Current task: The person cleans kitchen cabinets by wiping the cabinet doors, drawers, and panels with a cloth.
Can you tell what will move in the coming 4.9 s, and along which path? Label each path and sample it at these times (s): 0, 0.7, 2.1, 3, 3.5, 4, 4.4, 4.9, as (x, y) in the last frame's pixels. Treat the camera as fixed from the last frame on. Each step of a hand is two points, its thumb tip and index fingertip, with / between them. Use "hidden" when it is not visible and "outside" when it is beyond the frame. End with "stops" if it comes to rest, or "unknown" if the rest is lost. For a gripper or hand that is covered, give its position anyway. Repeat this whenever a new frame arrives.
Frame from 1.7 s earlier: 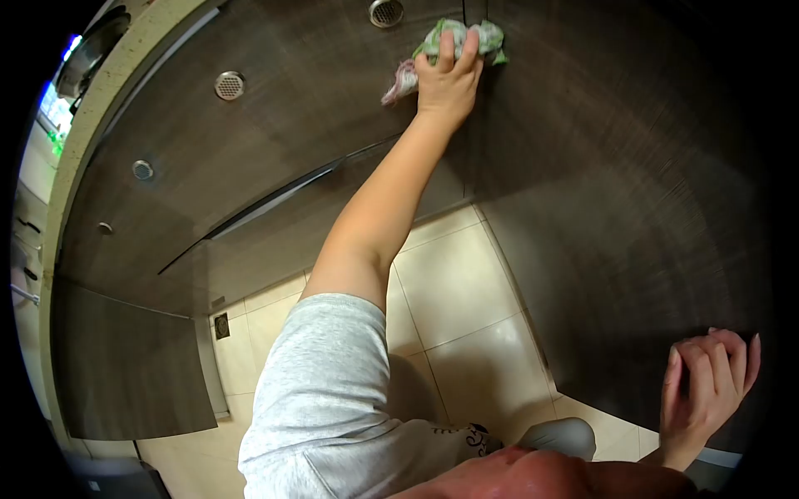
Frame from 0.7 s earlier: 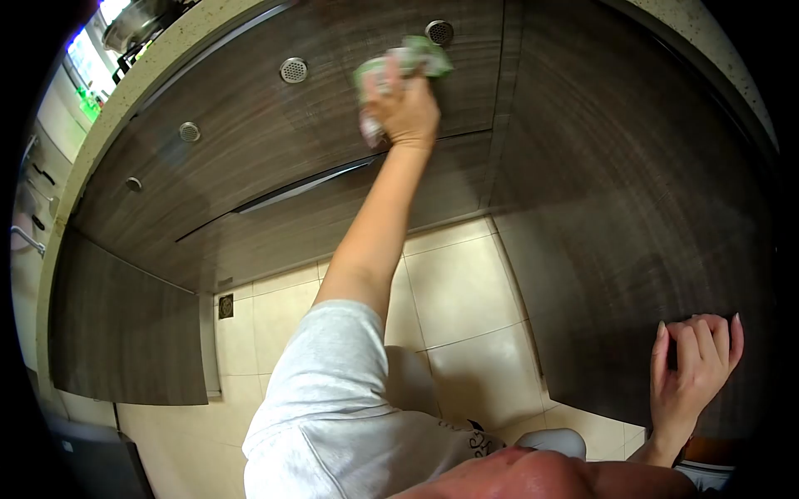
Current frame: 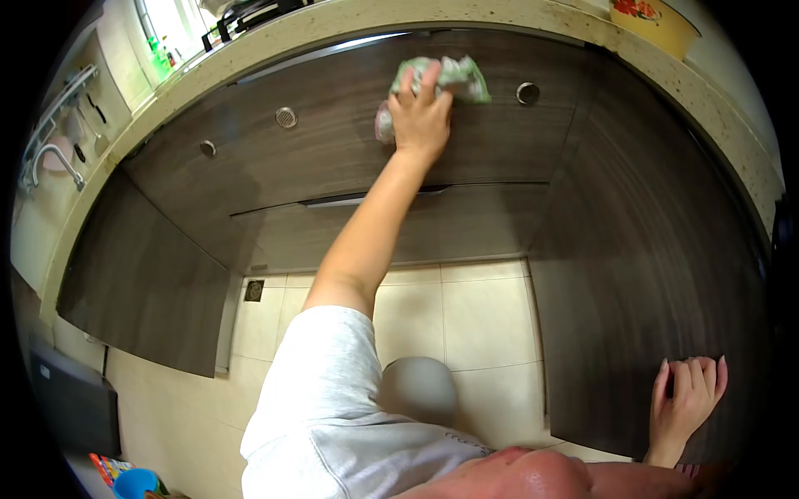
green and white cloth: (437, 82) (444, 63) (248, 143) (269, 190) (344, 193) (422, 191) (447, 193) (265, 145)
left hand: (442, 108)/(453, 91) (443, 96)/(449, 80) (271, 141)/(252, 138) (281, 181)/(264, 186) (344, 209)/(338, 194) (430, 209)/(424, 195) (444, 206)/(448, 192) (267, 153)/(255, 139)
right hand: (674, 364)/(676, 371) (675, 363)/(678, 370) (679, 356)/(678, 364) (671, 347)/(671, 359) (649, 338)/(649, 348) (661, 355)/(662, 363) (662, 362)/(662, 372) (651, 348)/(649, 370)

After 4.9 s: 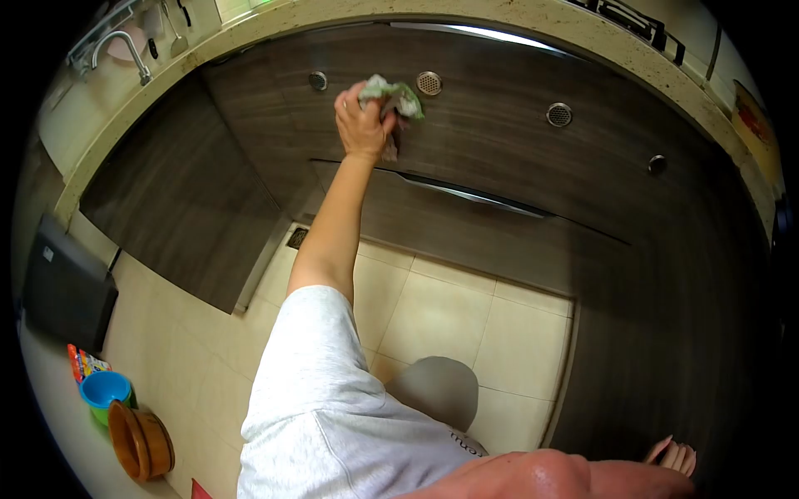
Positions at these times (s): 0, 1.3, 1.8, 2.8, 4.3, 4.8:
green and white cloth: (391, 101) (304, 86) (280, 73) (368, 209) (448, 248) (477, 241)
left hand: (389, 111)/(384, 92) (314, 90)/(298, 80) (295, 79)/(274, 66) (369, 211)/(356, 203) (423, 231)/(437, 232) (488, 250)/(488, 243)

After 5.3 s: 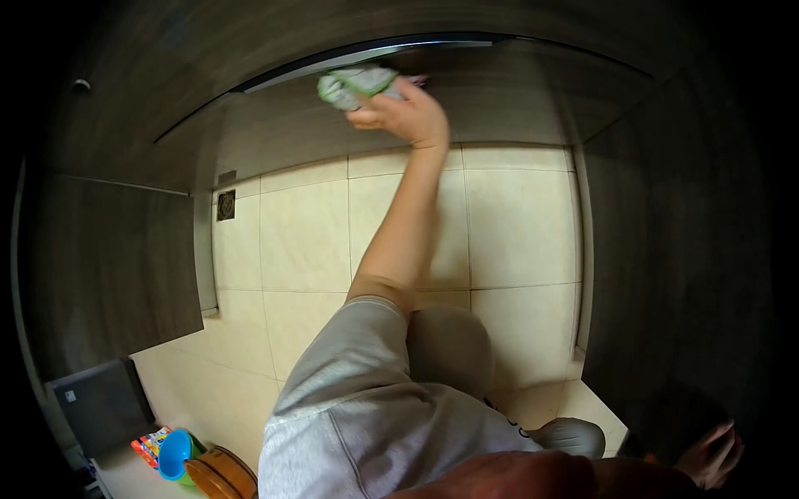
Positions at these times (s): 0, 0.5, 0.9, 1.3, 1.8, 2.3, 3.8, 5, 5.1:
green and white cloth: (358, 86) (511, 106) (541, 77) (540, 135) (307, 155) (537, 120) (620, 200) (608, 493) (612, 487)
left hand: (401, 80)/(351, 78) (508, 127)/(516, 122) (555, 102)/(557, 87) (545, 154)/(553, 146) (307, 152)/(292, 147) (542, 139)/(537, 116) (616, 224)/(619, 198) outside/(626, 462) outside/(633, 455)
right hand: (736, 420)/(736, 428) (730, 428)/(729, 434) (727, 427)/(730, 429) (733, 424)/(732, 431) (727, 425)/(730, 426) (733, 421)/(736, 425) (728, 423)/(727, 429) outside/(696, 482) outside/(693, 475)

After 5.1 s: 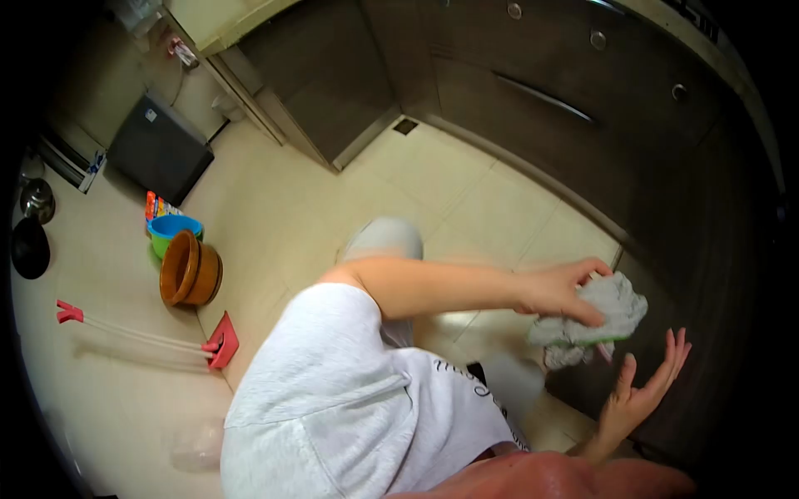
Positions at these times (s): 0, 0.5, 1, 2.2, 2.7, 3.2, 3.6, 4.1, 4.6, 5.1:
green and white cloth: (592, 314) (480, 234) (394, 131) (381, 12) outside (345, 5) (262, 46) (306, 84) (310, 81) (287, 40)
left hand: (598, 325)/(610, 281) (476, 227)/(506, 184) (255, 28)/(242, 23) (244, 27)/(241, 23) stops
right hand: (633, 352)/(671, 331) (512, 233)/(516, 224) (396, 119)/(410, 120) (382, 21)/(374, 15) (358, 1)/outside outside (256, 62)/(253, 47) (302, 100)/(300, 83) (303, 91)/(307, 80) (276, 53)/(280, 39)

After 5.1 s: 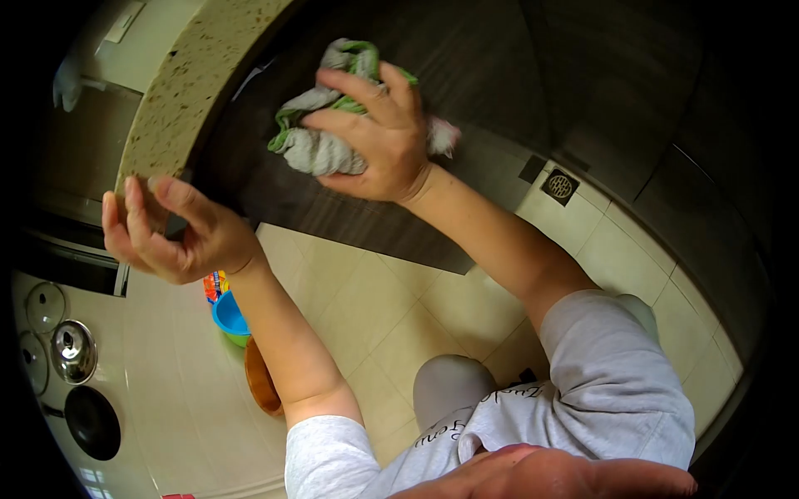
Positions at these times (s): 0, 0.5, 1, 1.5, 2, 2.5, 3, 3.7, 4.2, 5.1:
green and white cloth: (343, 116) (489, 102) (541, 102) (530, 182) (449, 268) (416, 222) (509, 193) (517, 155) (555, 157) (546, 150)
left hand: (155, 176)/(130, 179) (153, 173)/(130, 180) (175, 143)/(131, 178) (180, 137)/(136, 174) (189, 136)/(140, 177) (192, 134)/(140, 174) (175, 140)/(132, 184) (151, 156)/(119, 197) (135, 165)/(117, 210) (153, 160)/(124, 204)
right hand: (324, 164)/(316, 127) (459, 117)/(485, 92) (524, 106)/(546, 92) (531, 168)/(543, 173) (460, 245)/(468, 255) (445, 205)/(426, 203) (488, 205)/(503, 193) (494, 164)/(521, 142) (561, 146)/(560, 143) (553, 133)/(548, 133)

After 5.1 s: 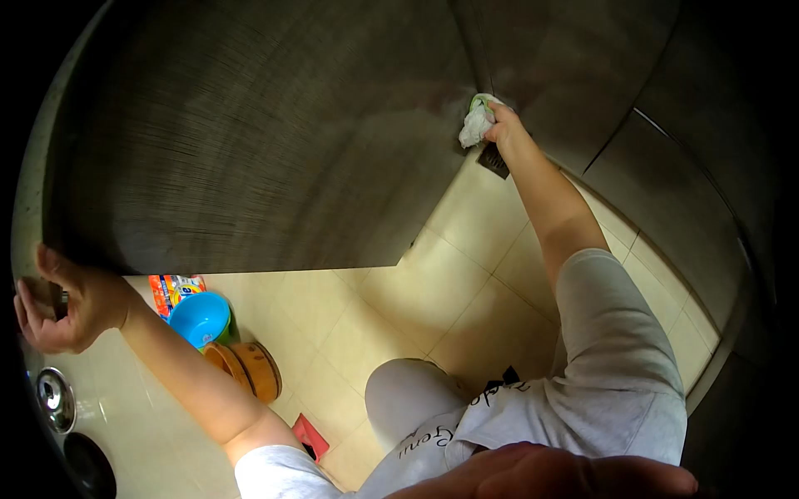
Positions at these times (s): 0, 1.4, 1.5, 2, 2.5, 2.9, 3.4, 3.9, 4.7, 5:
green and white cloth: (478, 120) hidden hidden (577, 182) (570, 208) (415, 286) (329, 331) (112, 289) (105, 221) (247, 222)
left hand: (40, 243)/(33, 288) (50, 233)/(32, 267) (46, 241)/(31, 278) unknown

